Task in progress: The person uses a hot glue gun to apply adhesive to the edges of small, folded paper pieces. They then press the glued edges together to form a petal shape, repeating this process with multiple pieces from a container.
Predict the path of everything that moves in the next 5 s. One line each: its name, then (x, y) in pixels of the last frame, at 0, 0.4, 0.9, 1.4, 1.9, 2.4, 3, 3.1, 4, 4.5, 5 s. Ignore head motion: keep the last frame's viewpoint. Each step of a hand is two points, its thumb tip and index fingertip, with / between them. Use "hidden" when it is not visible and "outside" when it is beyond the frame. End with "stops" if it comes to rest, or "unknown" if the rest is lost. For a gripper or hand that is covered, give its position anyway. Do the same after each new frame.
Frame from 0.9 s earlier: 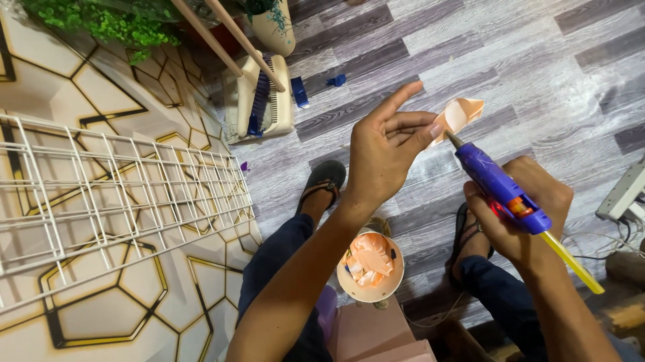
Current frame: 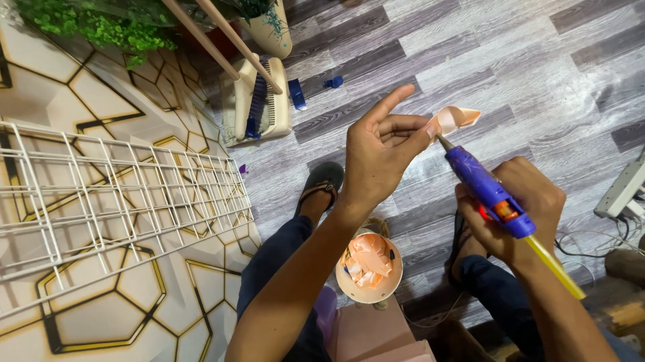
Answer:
purple hot glue gun: (487, 191) (485, 186) (498, 184) (549, 162) (565, 156) (554, 160) (585, 145) (612, 145) (565, 163) (509, 156) (490, 151)
folded peach petal: (453, 120) (454, 118) (463, 127) (484, 137) (489, 141) (484, 147) (460, 152) (447, 162) hidden hidden hidden
left hand: (435, 128)/(414, 85) (436, 127)/(407, 83) (449, 144)/(426, 99) (470, 158)/(457, 115) (479, 169)/(467, 122) (481, 174)/(472, 134) (456, 178)/(454, 156) (440, 184)/(443, 170) (371, 270)/(371, 270) (406, 221)/(399, 224) (446, 193)/(458, 185)
right hand: (459, 188)/(484, 205) (460, 184)/(489, 203) (441, 181)/(473, 153) (480, 165)/(506, 170) (491, 167)/(518, 168) (487, 165)/(514, 172) (523, 150)/(537, 152) (544, 143)/(564, 148) (499, 172)/(518, 174) (464, 173)/(494, 167) (479, 149)/(476, 163)

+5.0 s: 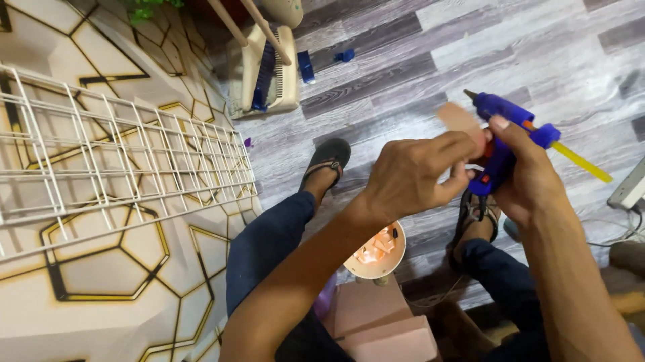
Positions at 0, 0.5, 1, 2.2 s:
purple hot glue gun: (507, 121) (568, 122) (593, 153) (502, 162)
peach ribbon strip: (463, 125) (515, 111) (475, 80) (466, 93)
left hand: (458, 162)/(472, 152) (480, 145)/(473, 102) (458, 86)/(460, 74) (455, 89)/(458, 87)
right hand: (496, 118)/(491, 134) (507, 129)/(536, 132) (540, 147)/(549, 136) (481, 161)/(504, 180)

